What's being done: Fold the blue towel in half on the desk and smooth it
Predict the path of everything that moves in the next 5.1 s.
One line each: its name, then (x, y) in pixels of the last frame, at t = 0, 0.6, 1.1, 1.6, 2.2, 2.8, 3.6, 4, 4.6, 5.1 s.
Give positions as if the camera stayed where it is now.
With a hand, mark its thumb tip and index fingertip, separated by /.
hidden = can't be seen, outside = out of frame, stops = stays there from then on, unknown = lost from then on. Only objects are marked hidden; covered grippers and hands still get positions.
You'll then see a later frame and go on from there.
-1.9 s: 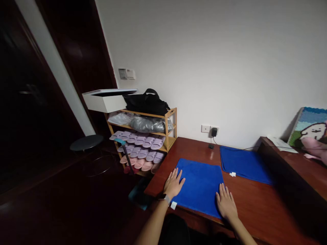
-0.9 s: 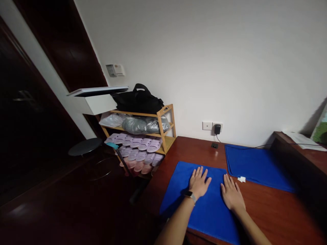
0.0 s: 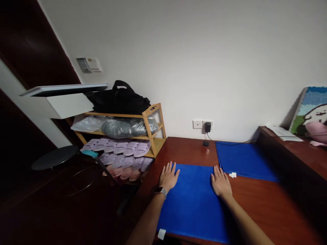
left hand: (179, 169)/(175, 162) (192, 173)/(188, 164) (176, 166)/(174, 161) (197, 181)/(193, 170) (176, 177)/(171, 168) (217, 193)/(213, 179) (178, 187)/(172, 176) (198, 190)/(193, 176) (174, 197)/(168, 184) (173, 198)/(168, 183)
right hand: (212, 175)/(215, 167) (213, 175)/(216, 168) (213, 175)/(216, 167) (214, 176)/(216, 168) (214, 181)/(217, 173) (214, 188)/(216, 177) (216, 196)/(218, 185) (217, 201)/(219, 188) (217, 202)/(219, 189) (219, 218)/(222, 202)

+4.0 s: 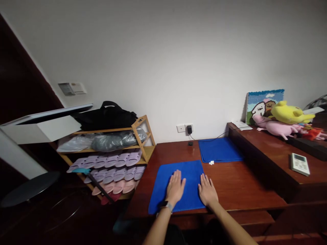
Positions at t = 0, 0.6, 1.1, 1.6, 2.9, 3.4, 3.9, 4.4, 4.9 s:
left hand: (185, 179)/(181, 171) (167, 190)/(161, 182) (166, 190)/(161, 181) (204, 190)/(202, 181) (185, 195)/(182, 184) (166, 193)/(162, 184) (161, 196)/(156, 186) (160, 196)/(156, 186) (197, 180)/(195, 172)
right hand: (199, 184)/(201, 175) (199, 184)/(201, 175) (201, 194)/(203, 184) (202, 198)/(201, 185) (202, 200)/(202, 188) (202, 199)/(203, 188) (200, 185)/(202, 176) (199, 182)/(200, 174) (198, 183)/(200, 174)

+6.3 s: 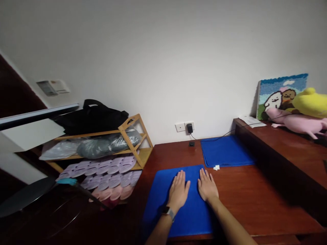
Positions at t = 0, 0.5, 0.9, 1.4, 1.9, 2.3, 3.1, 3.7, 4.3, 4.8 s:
stack of blue towels: (225, 151) (225, 151) (225, 151) (225, 151) (225, 151) (225, 151) (224, 156) (227, 176) (238, 192) (238, 192)
left hand: (188, 182)/(183, 173) (172, 180)/(168, 172) (165, 181)/(159, 175) (164, 181)/(158, 174) (197, 176)/(195, 168) (163, 182)/(161, 174) (155, 178)/(157, 173) (218, 207)/(216, 190) (224, 238)/(222, 214) (251, 228)/(249, 207)
right hand: (199, 180)/(200, 171) (199, 179)/(200, 170) (198, 180)/(200, 171) (197, 174)/(199, 166) (198, 174)/(199, 166) (197, 173)/(199, 166) (208, 169)/(209, 161) (244, 190)/(242, 179) (266, 209)/(259, 194) (266, 202)/(259, 188)

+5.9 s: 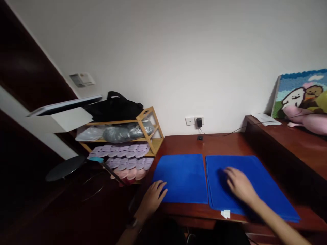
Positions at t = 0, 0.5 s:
blue towel: (181, 178) (165, 201)
left hand: (169, 185)/(171, 178) (139, 219)/(148, 215)
right hand: (234, 173)/(230, 165) (200, 226)/(189, 224)

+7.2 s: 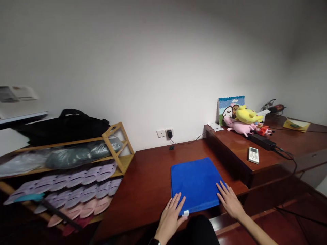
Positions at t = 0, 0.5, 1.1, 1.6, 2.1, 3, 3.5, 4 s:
blue towel: (196, 183) (196, 197) outside outside (185, 159) (186, 198) (171, 208) (159, 207)
stack of blue towels: (196, 185) (196, 199) outside outside (185, 161) (186, 200) (171, 209) (158, 209)
left hand: (183, 215)/(186, 197) (171, 225)/(181, 209) (164, 210)/(166, 202) (165, 189)/(166, 189) (158, 173)/(163, 169) (163, 222)/(168, 212) (161, 226)/(167, 214) (161, 227)/(167, 216)
right hand: (217, 195)/(216, 184) (229, 206)/(218, 198) (250, 203)/(240, 191) (237, 184)/(230, 179) (215, 165)/(210, 162) (218, 201)/(215, 197) unknown

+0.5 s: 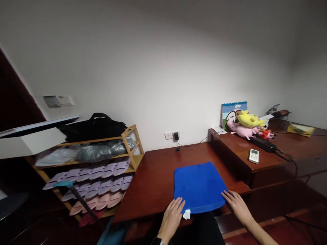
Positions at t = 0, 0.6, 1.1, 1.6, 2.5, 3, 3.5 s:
blue towel: (199, 186) (207, 228) (205, 207) (190, 153) (191, 186) (178, 191) (169, 191)
stack of blue towels: (199, 187) (207, 229) (205, 208) (190, 154) (191, 187) (179, 193) (168, 193)
left hand: (177, 213)/(186, 201) (173, 189)/(175, 186) (174, 175)/(174, 176) (168, 166)/(171, 163) (170, 210)/(175, 203) (169, 214)/(174, 204) (169, 215)/(174, 205)
right hand: (230, 202)/(221, 194) (244, 190)/(236, 181) (234, 175)/(229, 172) (217, 162)/(212, 159) (220, 196)/(217, 193) unknown

